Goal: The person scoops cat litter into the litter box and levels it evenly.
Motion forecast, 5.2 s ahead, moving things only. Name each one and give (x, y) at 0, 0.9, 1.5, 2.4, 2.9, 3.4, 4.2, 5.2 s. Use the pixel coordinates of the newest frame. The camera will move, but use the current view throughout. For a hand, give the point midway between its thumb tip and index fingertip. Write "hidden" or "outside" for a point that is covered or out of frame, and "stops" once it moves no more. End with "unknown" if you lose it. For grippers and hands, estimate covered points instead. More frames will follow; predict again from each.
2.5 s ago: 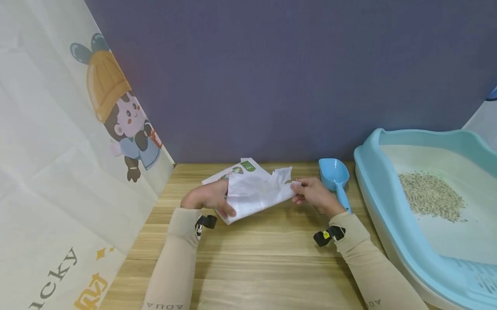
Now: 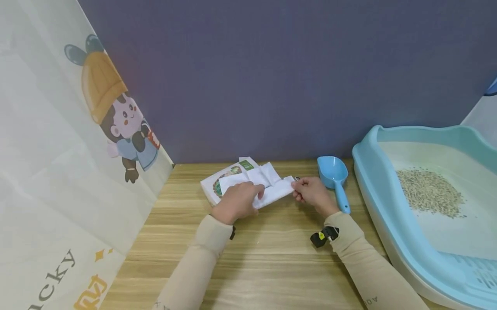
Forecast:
white bag sealing clip: hidden (303, 185) (302, 185) (300, 186) (305, 204) (298, 204) (295, 177) (285, 191)
left hand: (259, 207) (266, 199) (264, 200) (269, 194) stops
right hand: (296, 188) (283, 192) (289, 190) (306, 195) (309, 190) (304, 190) (304, 177) (293, 185)

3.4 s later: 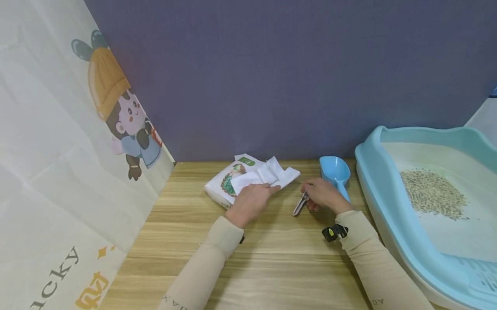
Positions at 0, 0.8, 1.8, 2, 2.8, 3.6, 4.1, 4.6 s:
white bag sealing clip: (301, 203) (298, 176) (288, 190) (284, 191) (278, 193) stops
left hand: (277, 192) (275, 193) (274, 193) (274, 190) (272, 194) (268, 198) (270, 203) (270, 204)
right hand: (306, 190) (307, 176) (297, 184) (294, 185) (290, 187) stops

